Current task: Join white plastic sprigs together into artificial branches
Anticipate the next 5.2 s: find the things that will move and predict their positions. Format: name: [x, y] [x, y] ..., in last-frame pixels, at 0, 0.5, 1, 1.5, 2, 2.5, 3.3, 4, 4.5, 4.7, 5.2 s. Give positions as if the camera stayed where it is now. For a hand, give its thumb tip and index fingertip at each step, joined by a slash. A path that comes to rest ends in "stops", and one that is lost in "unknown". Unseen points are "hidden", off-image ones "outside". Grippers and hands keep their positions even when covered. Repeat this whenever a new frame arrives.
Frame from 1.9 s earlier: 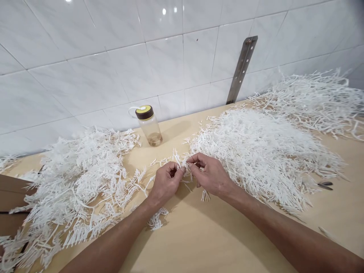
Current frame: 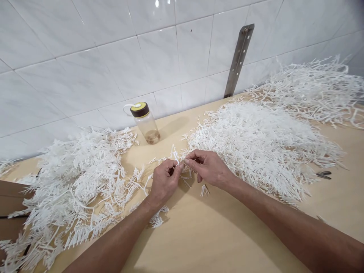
white plastic branch with sprigs: [179, 162] [178, 161] [174, 160] [182, 166] [187, 165] [156, 145] [135, 164] [138, 184] [170, 169] [179, 156] [184, 167]
left hand: [183, 164]/[178, 175] [184, 166]/[179, 176] [182, 161]/[180, 173] [196, 175]/[190, 189] [189, 174]/[196, 177] [166, 152]/[164, 156] [110, 124]/[147, 126] [122, 131]/[153, 125] [150, 145]/[159, 143] [166, 149]/[169, 142] [164, 156]/[169, 154]
right hand: [186, 161]/[186, 164] [195, 153]/[195, 158] [200, 148]/[198, 148] [184, 163]/[183, 167] [188, 152]/[189, 160] [182, 248]/[166, 234] [166, 174]/[156, 152] [142, 192]/[143, 180] [178, 146]/[177, 149] [181, 138]/[180, 142] [170, 155]/[178, 160]

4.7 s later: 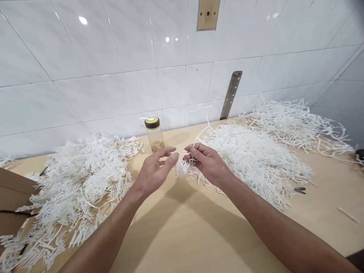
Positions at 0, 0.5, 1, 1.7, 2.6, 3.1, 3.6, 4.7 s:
white plastic branch with sprigs: [187, 162] [190, 172] [179, 176] [174, 159] [175, 161] [179, 174] [183, 181] [185, 181]
left hand: [179, 155]/[178, 151] [175, 162]/[177, 161] [163, 168]/[166, 168] [172, 162]/[165, 175] [177, 157]/[175, 162] [185, 169]/[178, 179] [191, 176]/[186, 181] [192, 176]/[188, 179]
right hand: [190, 148]/[187, 151] [181, 160]/[186, 166] [179, 176]/[179, 168] [177, 159]/[180, 156] [176, 159]/[179, 161] [189, 164]/[185, 159] [189, 173]/[190, 177] [191, 173]/[192, 177]

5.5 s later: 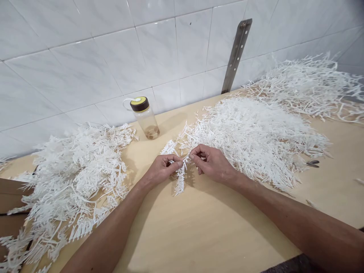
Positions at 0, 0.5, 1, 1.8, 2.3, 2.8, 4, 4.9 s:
left hand: [186, 163]/[184, 167] [186, 160]/[182, 166] [184, 157]/[181, 162] [187, 159]/[182, 167] [187, 161]/[183, 169] [181, 156]/[180, 160] [182, 159]/[183, 161] [183, 163]/[184, 168]
right hand: [191, 157]/[192, 159] [202, 150]/[200, 152] [193, 152]/[189, 153] [194, 155]/[193, 161] [194, 155]/[194, 162] [195, 154]/[191, 154] [188, 161]/[186, 165] [190, 159]/[189, 163]

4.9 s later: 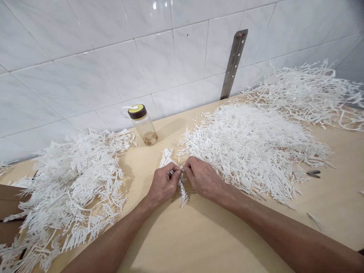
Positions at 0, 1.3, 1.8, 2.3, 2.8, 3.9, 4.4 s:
white plastic branch with sprigs: [181, 177] [179, 171] [179, 174] [178, 173] [171, 166] [177, 169] [177, 172]
left hand: [180, 171]/[181, 176] [177, 166]/[177, 168] [177, 168]/[178, 170] [177, 169]/[176, 173] [171, 164]/[170, 169] [176, 164]/[174, 170] [177, 165]/[174, 172]
right hand: [187, 167]/[186, 171] [184, 166]/[180, 166] [181, 172]/[183, 177] [184, 172]/[186, 177] [181, 181]/[181, 188] [186, 167]/[183, 165] [182, 175]/[183, 182]

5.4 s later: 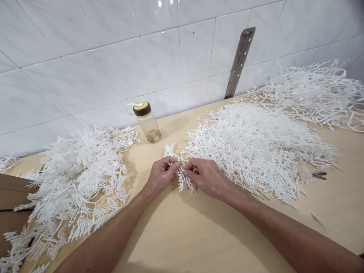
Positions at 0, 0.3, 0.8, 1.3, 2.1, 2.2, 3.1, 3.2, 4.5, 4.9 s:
white plastic branch with sprigs: [181, 169] [180, 168] [176, 164] [177, 162] [182, 163] stops
left hand: [182, 163]/[179, 167] [181, 162]/[178, 169] [172, 154]/[177, 161] [178, 161]/[179, 158] [187, 169]/[180, 175] [184, 165]/[178, 173] [181, 160]/[176, 170] [181, 161]/[176, 170] [187, 167]/[186, 172] [186, 165]/[181, 170]
right hand: [187, 171]/[187, 176] [187, 172]/[186, 180] [202, 156]/[197, 158] [187, 168]/[189, 164] [190, 160]/[189, 158] [193, 156]/[195, 155] [185, 163]/[187, 167] [186, 163]/[190, 168] [186, 163]/[187, 167] [187, 162]/[188, 165]

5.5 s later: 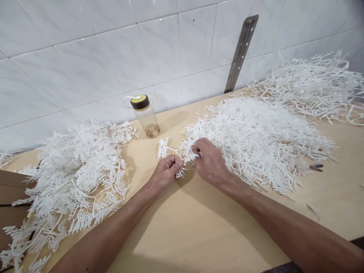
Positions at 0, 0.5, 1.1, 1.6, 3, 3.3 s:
left hand: [188, 160]/[181, 168] [178, 154]/[174, 162] [183, 155]/[178, 165] [182, 155]/[179, 163] [182, 155]/[180, 159] [180, 155]/[178, 162]
right hand: [197, 152]/[195, 155] [198, 154]/[190, 153] [184, 159]/[182, 159] [182, 159]/[181, 160] [182, 157]/[185, 163] [181, 159]/[185, 166]

